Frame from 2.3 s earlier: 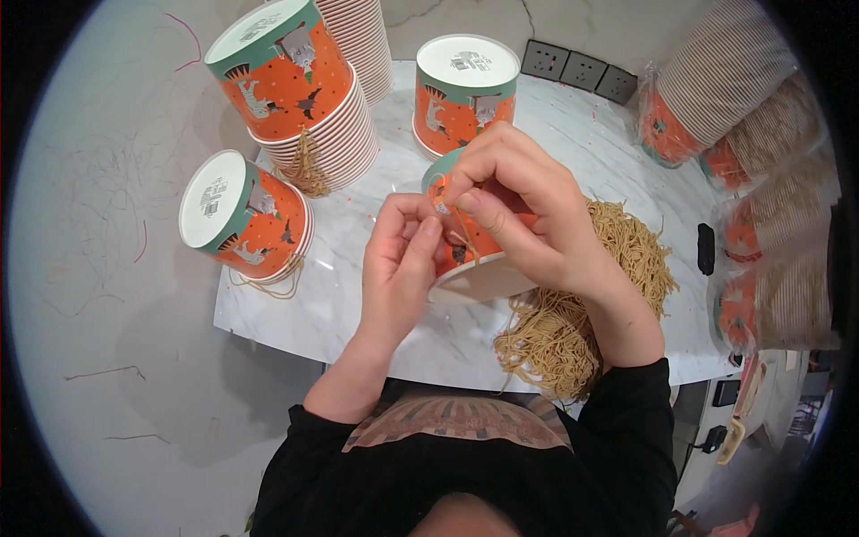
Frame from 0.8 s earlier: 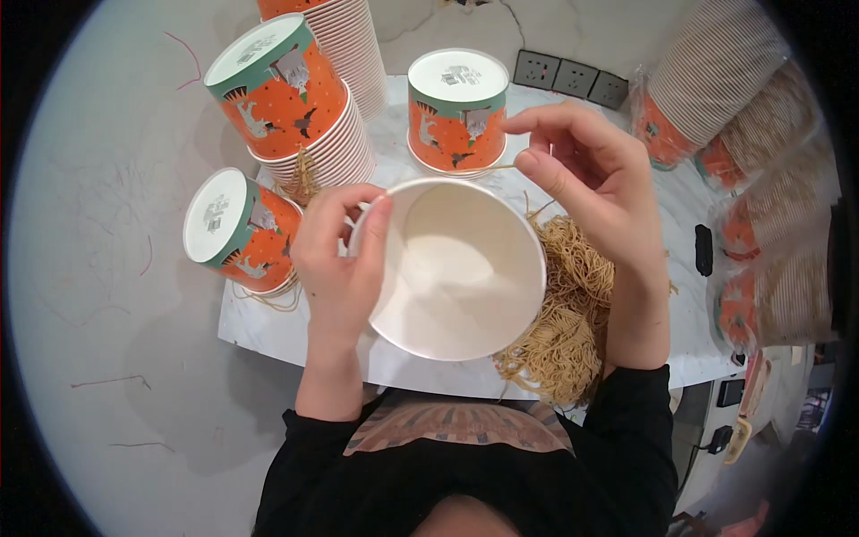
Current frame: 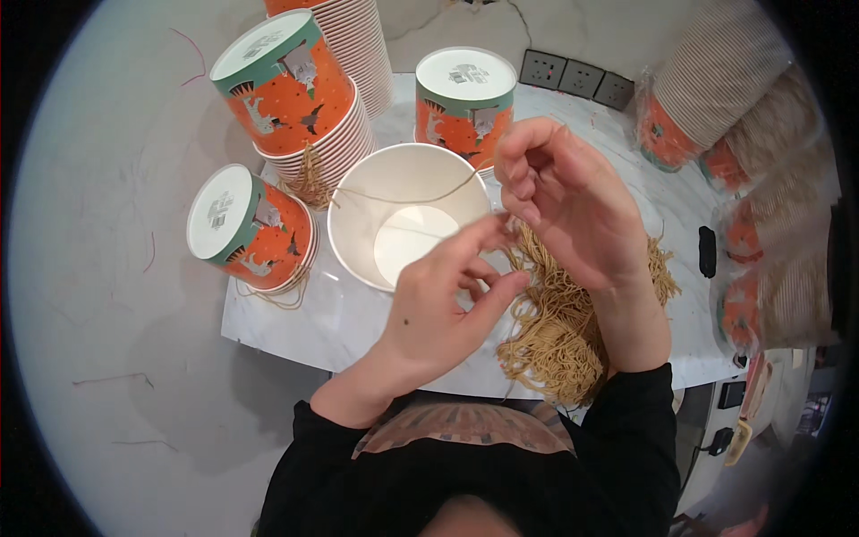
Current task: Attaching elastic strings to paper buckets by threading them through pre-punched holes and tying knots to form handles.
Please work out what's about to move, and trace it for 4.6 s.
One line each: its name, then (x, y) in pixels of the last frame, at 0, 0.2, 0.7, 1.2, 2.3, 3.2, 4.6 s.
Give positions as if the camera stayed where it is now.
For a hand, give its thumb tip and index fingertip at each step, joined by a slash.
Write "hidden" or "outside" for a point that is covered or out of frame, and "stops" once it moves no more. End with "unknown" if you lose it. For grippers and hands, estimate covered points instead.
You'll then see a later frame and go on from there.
orange Halloween paper bucket: (409, 219) (409, 219) (409, 219) (409, 219) (433, 253) (439, 260) (474, 267)
tan elastic string: (423, 201) (419, 202) (415, 193) (380, 228) (411, 171) (429, 252) (453, 236)
left hand: (511, 275)/(508, 228) (490, 275)/(495, 256) (455, 258)/(456, 254) (425, 265)/(429, 279) (377, 287)/(390, 223) (400, 273)/(395, 217) (442, 288)/(448, 252)
right hand: (564, 134)/(502, 139) (566, 128)/(509, 137) (466, 244)/(451, 218) (462, 281)/(460, 263) (477, 212)/(477, 195) (453, 255)/(448, 245) (475, 244)/(470, 231)

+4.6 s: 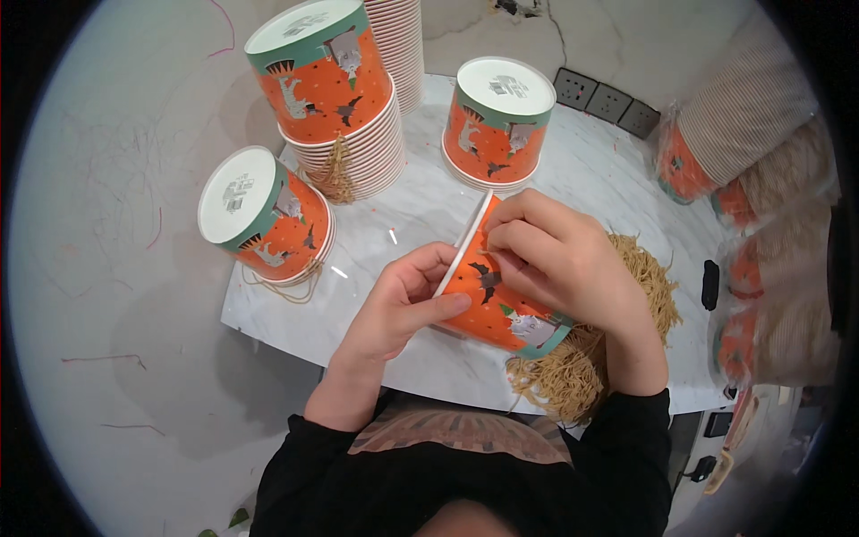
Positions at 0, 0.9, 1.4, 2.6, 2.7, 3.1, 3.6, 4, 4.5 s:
orange Halloween paper bucket: (502, 282) (498, 284) (500, 287) (484, 264) (485, 263) (501, 252) (501, 246) (501, 245) (512, 238)
tan elastic string: (486, 250) (487, 260) (485, 262) (432, 245) (428, 246) (456, 286) (466, 292) (471, 293) (484, 291)
left hand: (467, 300)/(475, 264) (462, 271)/(487, 253) (468, 278)/(487, 263) (480, 323)/(488, 286) (483, 318)/(493, 281) (449, 294)/(465, 293) (376, 271)/(348, 280) (424, 260)/(421, 231) (464, 250)/(459, 236)
right hand: (506, 260)/(505, 247) (515, 280)/(513, 261) (516, 284)/(504, 266) (456, 342)/(439, 304) (455, 341)/(440, 308) (487, 315)/(484, 293) (517, 275)/(509, 264) (520, 278)/(513, 266) (526, 280)/(515, 265)

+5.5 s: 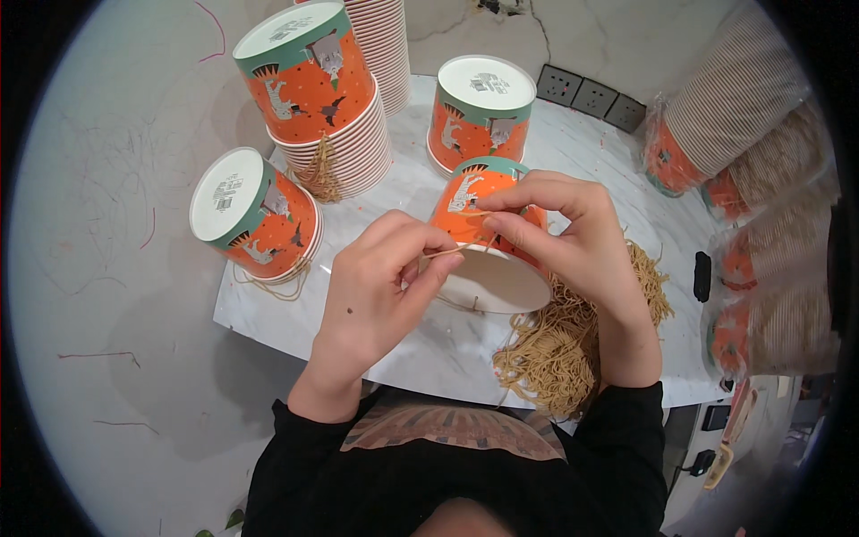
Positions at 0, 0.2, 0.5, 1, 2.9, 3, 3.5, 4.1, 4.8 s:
orange Halloween paper bucket: (489, 234) (486, 234) (479, 231) (471, 229) (460, 239) (457, 238) stops
tan elastic string: (464, 244) (466, 242) (442, 258) (431, 262) (439, 238) (442, 241) (442, 245) (438, 242) (434, 248)
left hand: (450, 261)/(444, 248) (444, 260)/(443, 241) (448, 262)/(450, 247) (433, 262)/(440, 248) (429, 236)/(426, 222) (432, 243)/(429, 227) (436, 248)/(430, 232) (424, 247)/(407, 243) (433, 261)/(429, 253)
right hand: (500, 227)/(491, 211) (502, 229)/(496, 213) (480, 247)/(473, 230) (470, 277)/(462, 256) (461, 245)/(460, 232) (465, 245)/(463, 231) (455, 245)/(462, 238) (458, 249)/(456, 235) (451, 254)/(452, 240)

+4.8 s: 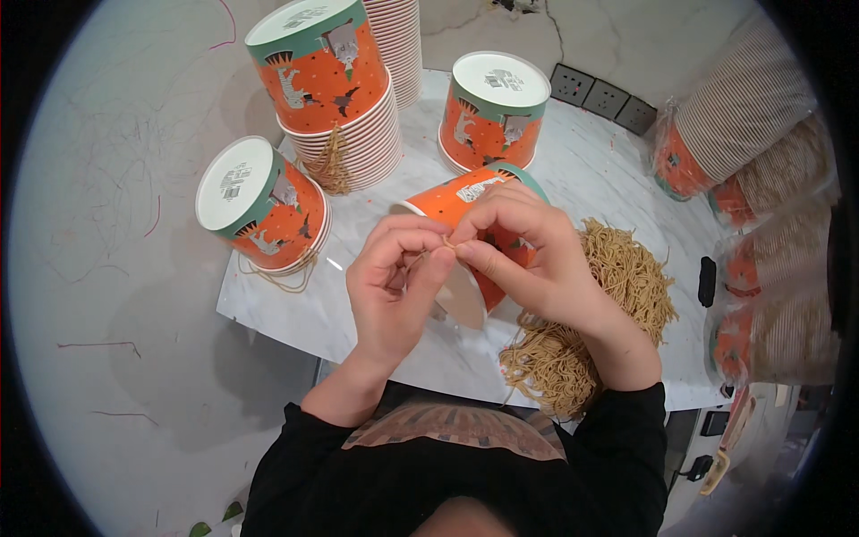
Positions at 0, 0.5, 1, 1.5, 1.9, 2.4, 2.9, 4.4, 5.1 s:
tan elastic string: (448, 243) (447, 250) (446, 250) (450, 249) (447, 254) (453, 255) (450, 256) (439, 261) (455, 239)
left hand: (446, 256)/(443, 248) (426, 254)/(426, 249) (427, 256)/(420, 239) (431, 251)/(431, 240) (421, 253)/(419, 237) (425, 254)/(405, 235) (429, 254)/(410, 226) (424, 268)/(422, 264) (442, 249)/(447, 222)
right hand: (466, 250)/(467, 235) (464, 264)/(460, 244) (464, 254)/(470, 241) (470, 258)/(479, 248) (475, 265)/(483, 256) (486, 274)/(499, 266) (465, 263)/(475, 242) (462, 270)/(469, 258) (485, 253)/(496, 244)

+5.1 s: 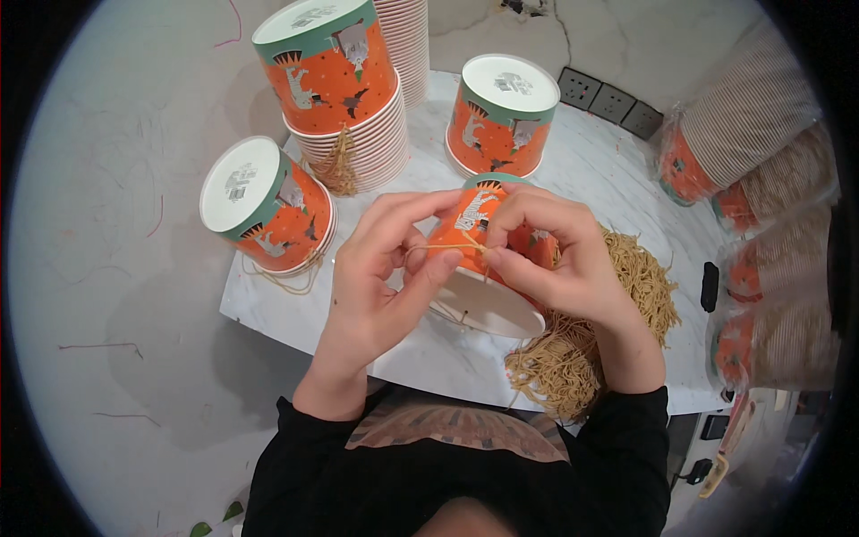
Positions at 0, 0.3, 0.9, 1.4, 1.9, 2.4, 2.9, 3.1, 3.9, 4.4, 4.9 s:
tan elastic string: (463, 246) (469, 247) (486, 244) (486, 243) (488, 236) (495, 232) (460, 235) (453, 229) (465, 230) stops
left hand: (450, 256)/(456, 229) (454, 259)/(463, 241) (470, 250)/(478, 229) (479, 250)/(481, 231) (478, 249)/(481, 222) (483, 228)/(476, 223) (425, 203)/(419, 200) (410, 201)/(418, 199) (408, 200)/(416, 203) (411, 208)/(417, 212) (418, 218)/(422, 219)
right hand: (493, 260)/(504, 251) (490, 253)/(493, 242) (493, 255)/(497, 237) (487, 256)/(496, 242) (483, 249)/(496, 231) (497, 245)/(511, 234) (490, 260)/(497, 253) (484, 256)/(492, 252) stops

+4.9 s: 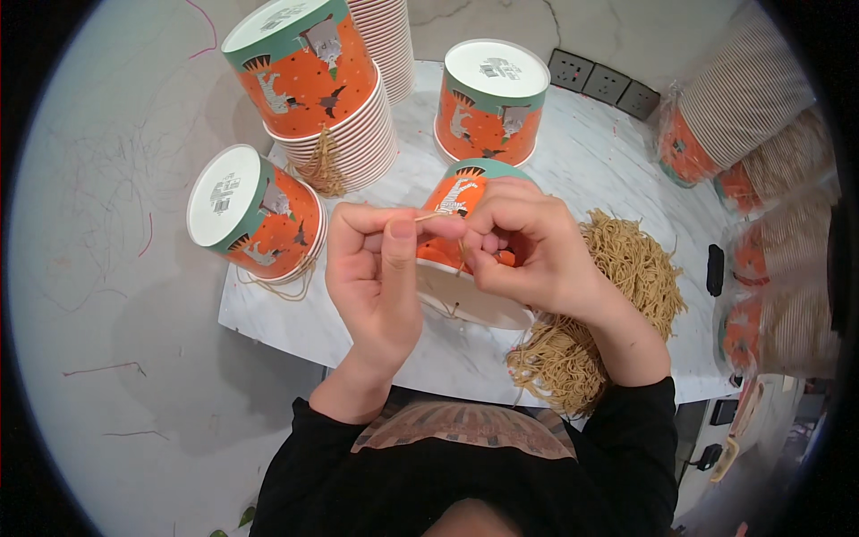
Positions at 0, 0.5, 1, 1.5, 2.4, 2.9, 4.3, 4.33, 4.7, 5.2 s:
orange Halloween paper bucket: (476, 244) (474, 245) (430, 238) (415, 227) (181, 173) (197, 171) (247, 202) (248, 201) (238, 194) (248, 204)
tan elastic string: (459, 235) (451, 256) (394, 313) (392, 322) (271, 287) (233, 274) hidden hidden hidden hidden
left hand: (403, 222)/(409, 222) (394, 230)/(397, 222) (351, 283)/(315, 230) (346, 276)/(316, 220) (174, 285)/(175, 263) (185, 251)/(189, 237) (261, 218)/(171, 204) (261, 216)/(173, 201) (245, 203)/(173, 188) (250, 226)/(182, 193)
right hand: (472, 263)/(485, 255) (480, 272)/(484, 266) (499, 201)/(518, 148) (482, 228)/(489, 196) (518, 200)/(522, 134) (504, 192)/(497, 171) (497, 182)/(495, 168) (496, 183)/(494, 169) (491, 188)/(492, 176) (487, 192)/(488, 179)

